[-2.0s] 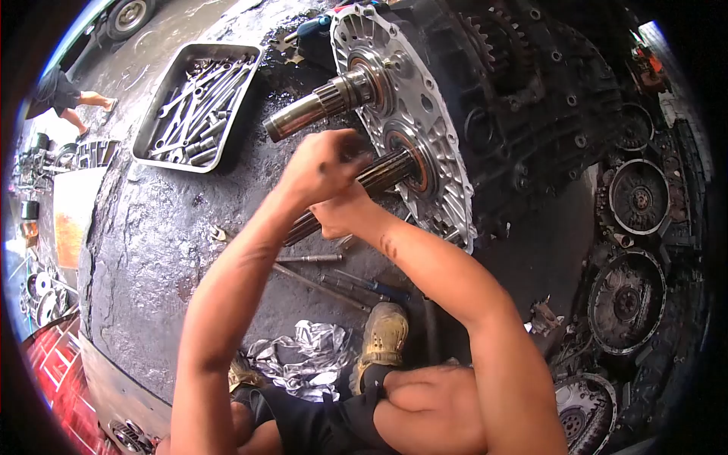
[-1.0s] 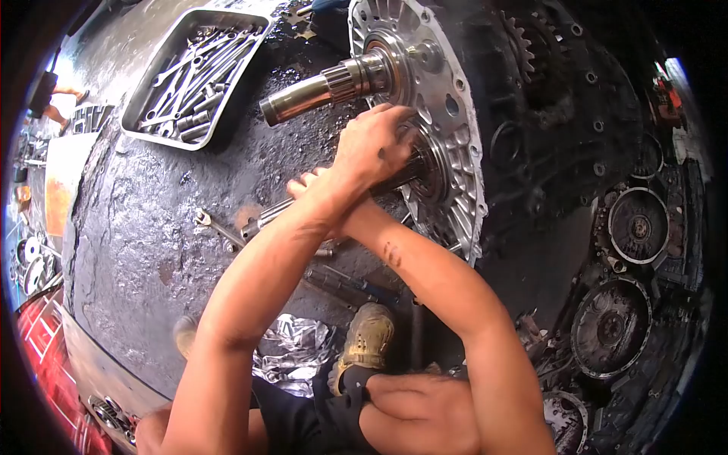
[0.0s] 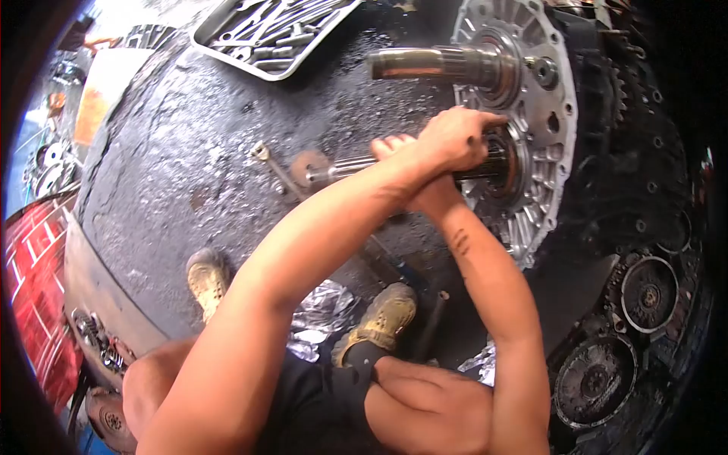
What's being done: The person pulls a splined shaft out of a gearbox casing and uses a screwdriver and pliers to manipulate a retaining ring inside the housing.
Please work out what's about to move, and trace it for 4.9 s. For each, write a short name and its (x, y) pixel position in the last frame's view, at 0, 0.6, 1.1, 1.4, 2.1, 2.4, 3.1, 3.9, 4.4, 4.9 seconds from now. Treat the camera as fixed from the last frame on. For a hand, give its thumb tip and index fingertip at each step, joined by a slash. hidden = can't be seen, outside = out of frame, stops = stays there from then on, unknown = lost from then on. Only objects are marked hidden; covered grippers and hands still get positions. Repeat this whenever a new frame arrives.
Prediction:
blue-handled screwdriver: (400, 265) (400, 265) (400, 263) (409, 267) (533, 123) (530, 120) (519, 92) (510, 95) (529, 100) (544, 164)
left hand: (479, 140)/(499, 118) (404, 182)/(392, 145) (391, 193)/(393, 148) (383, 193)/(390, 147) (379, 191)/(383, 153) (377, 195)/(387, 150) (375, 193)/(389, 151) (376, 194)/(388, 152) (385, 193)/(391, 147) (398, 188)/(398, 148)
right hand: (375, 183)/(377, 147) (412, 288)/(404, 269) (411, 277)/(412, 261) (418, 291)/(423, 272) (587, 151)/(557, 124) (580, 144)/(555, 128) (560, 118)/(556, 97) (547, 87)/(549, 89) (587, 115)/(570, 100) (582, 191)/(581, 176)

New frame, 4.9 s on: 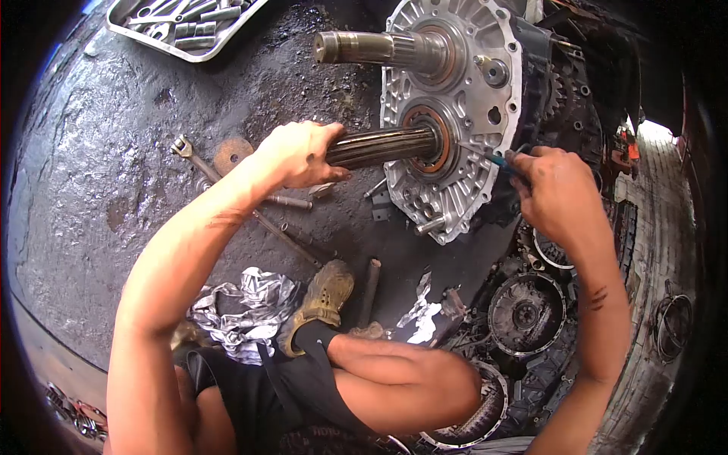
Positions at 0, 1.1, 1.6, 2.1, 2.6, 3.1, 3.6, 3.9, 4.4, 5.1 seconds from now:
blue-handled screwdriver: (498, 160) (494, 175) (477, 202) (494, 184) (488, 190) (501, 200) (499, 231) (450, 219) (464, 232) (447, 191)
yellow-handled pliers: hidden hidden hidden hidden outside outside outside outside outside (296, 54)
left hand: (342, 174)/(337, 133) (343, 177)/(337, 135) (343, 177)/(337, 136) (343, 178)/(333, 139) (349, 169)/(325, 140) (333, 171)/(314, 141) outside outside outside (291, 48)/(288, 42)
right hand: (527, 181)/(524, 168) (515, 206)/(513, 183) (476, 231)/(485, 206) (516, 223)/(508, 190) (503, 222)/(509, 198) (513, 236)/(517, 211) (520, 261)/(519, 235) (481, 247)/(479, 226) (478, 272)/(481, 247) (430, 223)/(451, 206)

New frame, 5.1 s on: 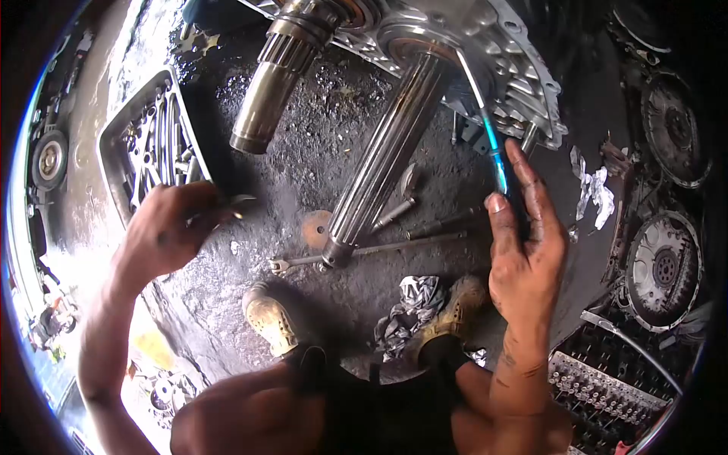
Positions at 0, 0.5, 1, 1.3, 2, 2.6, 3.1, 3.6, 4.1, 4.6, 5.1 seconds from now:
blue-handled screwdriver: (491, 136) (489, 119) (523, 103) (491, 77) (496, 93) (455, 65) (440, 58) (496, 101) (508, 115) (517, 83) (510, 62)
yellow-handled pliers: (231, 209) (299, 185) (327, 171) stops
left hand: (224, 211)/(219, 203) (291, 195)/(287, 188) (323, 181)/(341, 161) (366, 144)/(374, 122) (393, 85)/(384, 56) (446, 144)/(455, 45) (443, 146)/(434, 43) (460, 165)/(484, 76) (444, 153)/(494, 79) (429, 81)/(408, 41) (403, 65)/(390, 44)
right hand: (498, 199)/(511, 152) (512, 179)/(518, 136) (557, 143)/(559, 112) (527, 117)/(524, 90) (538, 157)/(519, 100) (513, 143)/(476, 82) (491, 142)/(467, 96) (528, 188)/(522, 131) (536, 191)/(533, 140) (583, 141)/(547, 89) (523, 243)/(489, 186)

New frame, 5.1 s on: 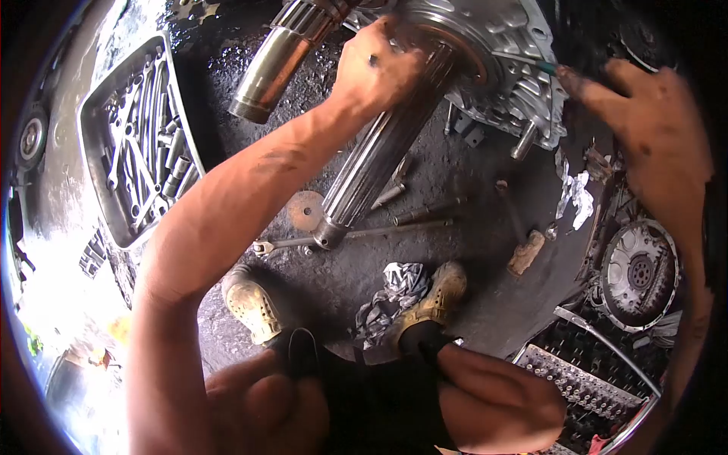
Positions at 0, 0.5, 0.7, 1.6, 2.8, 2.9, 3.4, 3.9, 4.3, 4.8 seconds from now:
blue-handled screwdriver: (548, 68) (547, 95) (548, 107) (552, 92) (508, 179) (493, 173) (476, 148) (485, 143) (496, 137) (500, 147)
left hand: (420, 51)/(407, 30) (413, 48)/(406, 25) (409, 55)/(402, 27) (412, 55)/(404, 31) (398, 62)/(390, 22) (393, 57)/(386, 15) (406, 55)/(386, 15) (404, 60)/(386, 18) (417, 60)/(395, 21) (418, 58)/(397, 19)
right hand: (543, 230)/(514, 175) (610, 176)/(571, 118) (586, 179)/(567, 126) (621, 163)/(576, 113) (498, 212)/(509, 195) (481, 207)/(489, 192) (467, 178)/(465, 173) (477, 176)/(479, 169) (493, 170)/(491, 164) (506, 173)/(488, 173)

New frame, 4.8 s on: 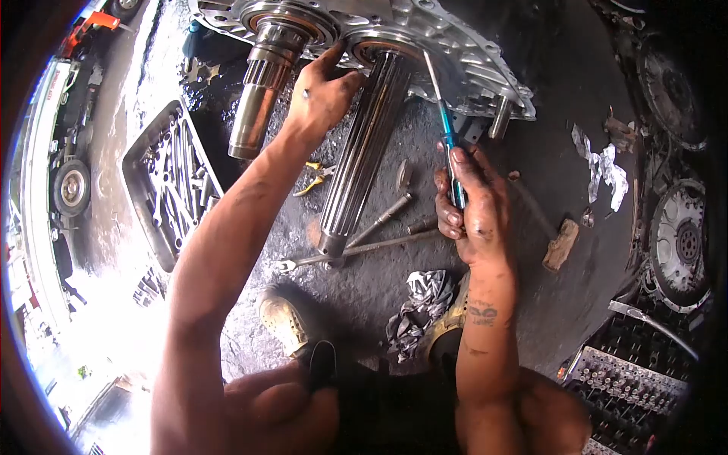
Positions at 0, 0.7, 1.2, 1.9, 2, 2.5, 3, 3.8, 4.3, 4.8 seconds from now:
blue-handled screwdriver: (447, 127) (336, 87) (326, 105) (323, 162) (318, 130) (307, 140) (307, 144) (388, 105) (421, 192) (386, 264)
yellow-handled pliers: (317, 176) (317, 176) (317, 176) (317, 176) (317, 176) (317, 176) (317, 176) (284, 190) (363, 130) (396, 92)
left hand: (362, 74)/(344, 46) (358, 78)/(339, 46) (364, 59)/(365, 43) (409, 82)/(404, 90) (395, 102)/(391, 95) (159, 221)/(157, 216) (210, 204)/(209, 187) (281, 199)/(274, 195) (357, 130)/(354, 134) (390, 78)/(394, 90)
right hand: (459, 151)/(446, 157) (437, 98)/(430, 96) (410, 122)/(409, 108) (401, 135)/(397, 141) (416, 133)/(397, 128) (415, 125)/(379, 117) (414, 122)/(386, 115) (414, 110)/(382, 108) (409, 203)/(412, 199) (370, 133)/(418, 88)

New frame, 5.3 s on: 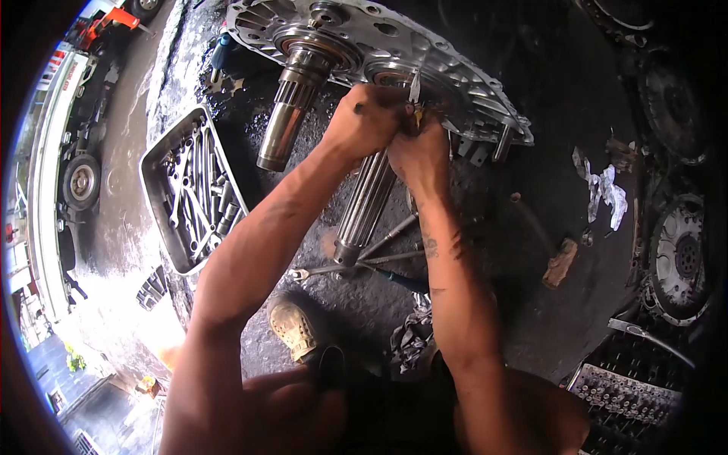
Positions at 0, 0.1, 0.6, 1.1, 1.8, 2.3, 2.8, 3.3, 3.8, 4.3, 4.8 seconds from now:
left hand: (407, 110)/(411, 99) (406, 108)/(410, 97) (414, 102)/(407, 104) (399, 91)/(401, 80) (404, 103)/(405, 102) (414, 112)/(415, 105) (406, 113)/(410, 96) (397, 105)/(403, 93) (415, 106)/(407, 108) (420, 112)/(418, 116) (409, 103)/(408, 120)
right hand: (389, 119)/(405, 113) (387, 118)/(398, 112) (414, 114)/(406, 116) (401, 107)/(399, 108) (404, 118)/(399, 113) (410, 122)/(402, 109) (412, 121)/(401, 113) (403, 131)/(398, 116) (416, 116)/(410, 113) (425, 113)/(429, 88) (421, 116)/(412, 110)

